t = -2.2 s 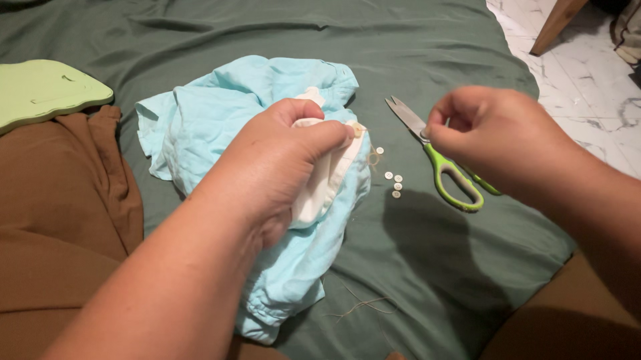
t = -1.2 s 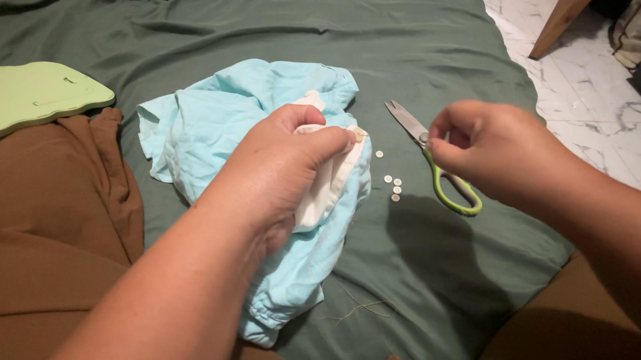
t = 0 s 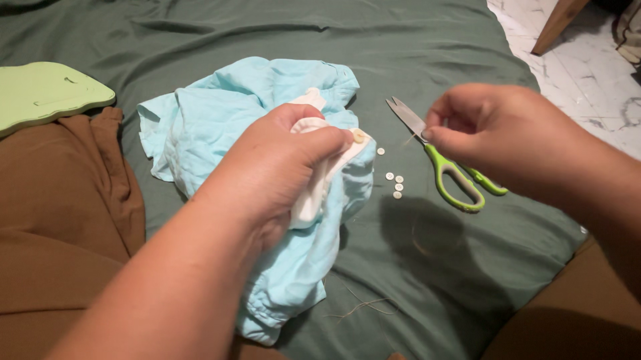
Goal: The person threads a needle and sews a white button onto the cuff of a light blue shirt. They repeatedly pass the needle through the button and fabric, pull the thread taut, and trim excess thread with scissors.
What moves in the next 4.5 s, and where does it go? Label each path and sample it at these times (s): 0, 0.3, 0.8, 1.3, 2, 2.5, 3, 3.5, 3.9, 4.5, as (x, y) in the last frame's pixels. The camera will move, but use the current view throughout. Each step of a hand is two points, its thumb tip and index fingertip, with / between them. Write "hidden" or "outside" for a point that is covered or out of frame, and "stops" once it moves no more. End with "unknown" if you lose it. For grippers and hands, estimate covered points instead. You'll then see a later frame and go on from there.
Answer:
sewing needle with tan thread: (414, 137) (385, 145) (400, 122) (385, 141) (412, 127) (386, 128) (378, 134) (377, 137) (375, 140) (370, 134)
cream button: (359, 135) (366, 139) (374, 146) (376, 139) (369, 131) (361, 132) (364, 136) stops
left hand: (348, 136)/(336, 128) (355, 139)/(338, 128) (367, 139)/(348, 128) (367, 128)/(349, 118) (357, 126)/(340, 113) (353, 126)/(335, 114) (350, 131)/(335, 119) (359, 131)/(336, 120) (360, 132)/(336, 116) (360, 133)/(336, 112)
right hand: (424, 134)/(433, 138) (374, 158)/(391, 149) (388, 127)/(391, 116) (378, 147)/(384, 147) (422, 130)/(406, 135) (406, 138)/(415, 139) (396, 139)/(404, 138) (389, 141)/(403, 140) (374, 138)/(387, 132) (390, 128)/(395, 134)

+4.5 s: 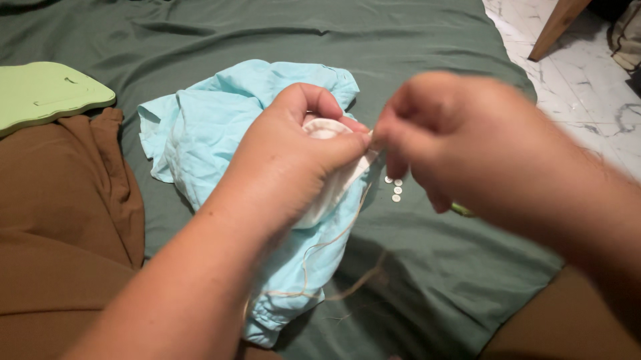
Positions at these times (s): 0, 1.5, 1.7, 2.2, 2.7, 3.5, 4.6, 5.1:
sewing needle with tan thread: (374, 138) (407, 154) (418, 168) (432, 80) (419, 110) (442, 98) (404, 158) (406, 128)
cream button: (370, 141) (385, 137) (380, 141) (381, 145) (374, 137) (367, 134) stops
left hand: (365, 137)/(341, 116) (366, 131)/(355, 116) (365, 132)/(355, 117) (368, 135)/(356, 121) (361, 130)/(349, 115) (353, 129)/(340, 111) (354, 121)/(339, 107) (356, 127)/(343, 109)
right hand: (394, 133)/(398, 138) (402, 157)/(392, 164) (421, 139)/(411, 148) (443, 81)/(442, 84) (408, 133)/(394, 64) (437, 120)/(436, 104) (408, 153)/(405, 164) (417, 131)/(393, 126)

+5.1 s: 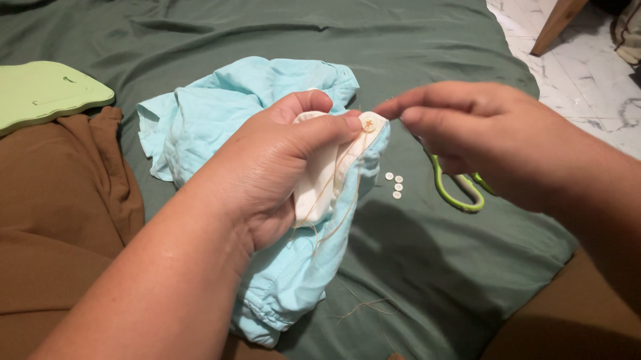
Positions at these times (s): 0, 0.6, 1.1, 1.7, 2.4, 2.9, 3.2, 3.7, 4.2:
sewing needle with tan thread: (404, 120) (404, 151) (394, 142) (405, 151) (397, 144) (405, 154) (409, 162) (393, 134) (396, 137)
right hand: (416, 123)/(391, 118) (405, 148)/(409, 156) (397, 150)/(379, 141) (414, 147)/(407, 151) (397, 150)/(375, 136) (401, 150)/(406, 160) (409, 163)/(417, 168) (400, 140)/(391, 139) (402, 147)/(387, 130)

